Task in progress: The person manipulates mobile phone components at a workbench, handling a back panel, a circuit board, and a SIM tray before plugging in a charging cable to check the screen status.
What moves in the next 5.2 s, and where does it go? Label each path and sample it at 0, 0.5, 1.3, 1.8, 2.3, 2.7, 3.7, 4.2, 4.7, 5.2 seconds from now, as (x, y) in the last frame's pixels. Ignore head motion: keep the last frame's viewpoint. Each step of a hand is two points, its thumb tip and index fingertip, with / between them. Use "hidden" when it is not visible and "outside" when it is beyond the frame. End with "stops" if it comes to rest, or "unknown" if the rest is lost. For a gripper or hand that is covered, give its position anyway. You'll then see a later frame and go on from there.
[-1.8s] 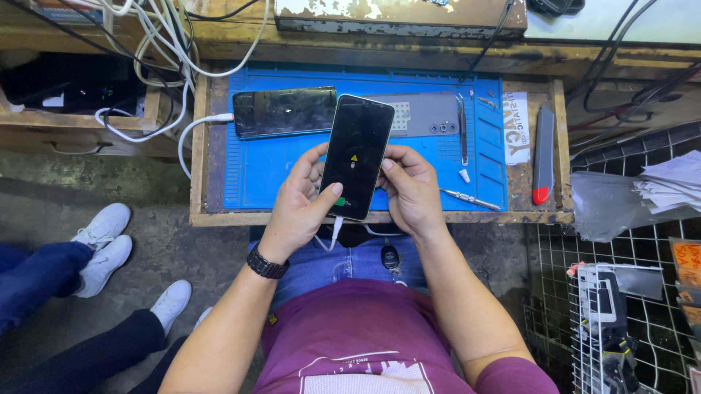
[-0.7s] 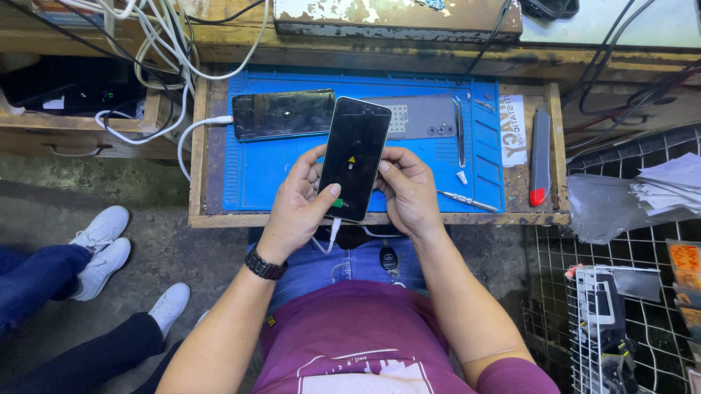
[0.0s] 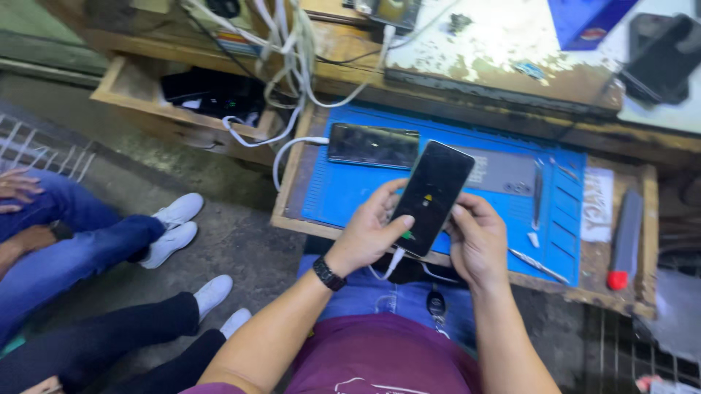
black-screen smartphone with light rim: (430, 198) (431, 199) (433, 200) (468, 190) (471, 189) (470, 189) (467, 192) (470, 190) (466, 192) (472, 189)
white charging cable: (393, 263) (396, 266) (400, 266) (416, 241) (412, 244) (413, 244) (413, 247) (414, 240) (415, 247) (413, 246)
left hand: (412, 221)/(415, 180) (412, 222)/(414, 183) (415, 224)/(416, 183) (423, 242)/(416, 200) (423, 244)/(410, 218) (426, 241)/(421, 234) (426, 243)/(419, 237) (425, 240)/(420, 233) (426, 244)/(418, 243) (424, 245)/(418, 239)
right hand: (455, 207)/(451, 195) (458, 207)/(452, 198) (440, 218)/(451, 196) (466, 213)/(487, 194) (471, 213)/(490, 195) (469, 213)/(489, 195) (468, 216)/(488, 196) (469, 215)/(490, 196) (467, 215)/(486, 197) (473, 211)/(493, 196)

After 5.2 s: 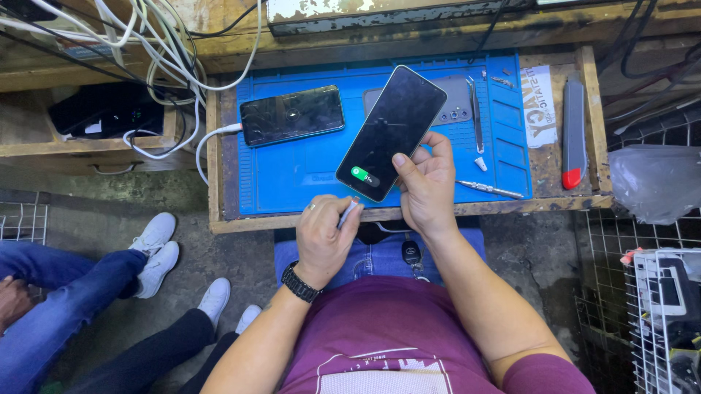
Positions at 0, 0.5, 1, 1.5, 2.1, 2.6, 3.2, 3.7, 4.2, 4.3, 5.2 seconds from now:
black-screen smartphone with light rim: (391, 134) (389, 135) (384, 136) (381, 138) (385, 142) (385, 141) (386, 144) (379, 151) stops
left hand: (359, 207)/(350, 203) (359, 207)/(348, 200) (358, 205)/(345, 201) (355, 209)/(344, 203) (353, 211)/(334, 176) (352, 207)/(330, 172) (366, 218)/(327, 168) (379, 218)/(334, 165) stops
right hand: (397, 157)/(415, 133) (395, 159)/(411, 134) (390, 161)/(405, 136) (384, 162)/(415, 117) (386, 171)/(446, 99) (385, 172)/(447, 102) (387, 172)/(445, 103) (382, 180)/(432, 106) (380, 178)/(428, 104) stops

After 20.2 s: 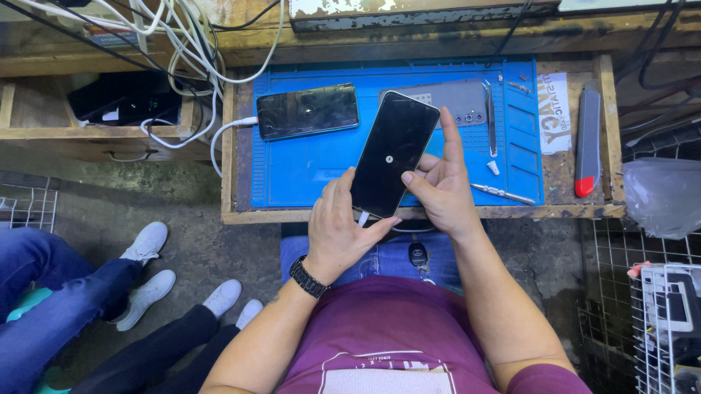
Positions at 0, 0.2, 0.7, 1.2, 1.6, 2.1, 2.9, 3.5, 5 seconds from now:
black-screen smartphone with light rim: (393, 155) (394, 155) (394, 156) (394, 155) (390, 154) (390, 155) (393, 154) (391, 158) (377, 169)
white charging cable: (363, 219) (363, 219) (363, 219) (362, 220) (358, 220) (358, 220) (363, 219) (358, 222) (337, 225)
left hand: (396, 221)/(351, 168) (396, 222)/(351, 168) (396, 222)/(352, 168) (396, 222)/(351, 168) (393, 222)/(345, 168) (394, 222)/(346, 169) (396, 221)/(351, 167) (391, 223)/(349, 168) (368, 229)/(335, 171)
right hand: (403, 174)/(445, 109) (403, 174)/(445, 108) (404, 175)/(445, 109) (404, 175)/(445, 109) (399, 176)/(439, 109) (401, 174)/(441, 109) (404, 174)/(445, 107) (407, 175)/(441, 113) (414, 170)/(425, 133)

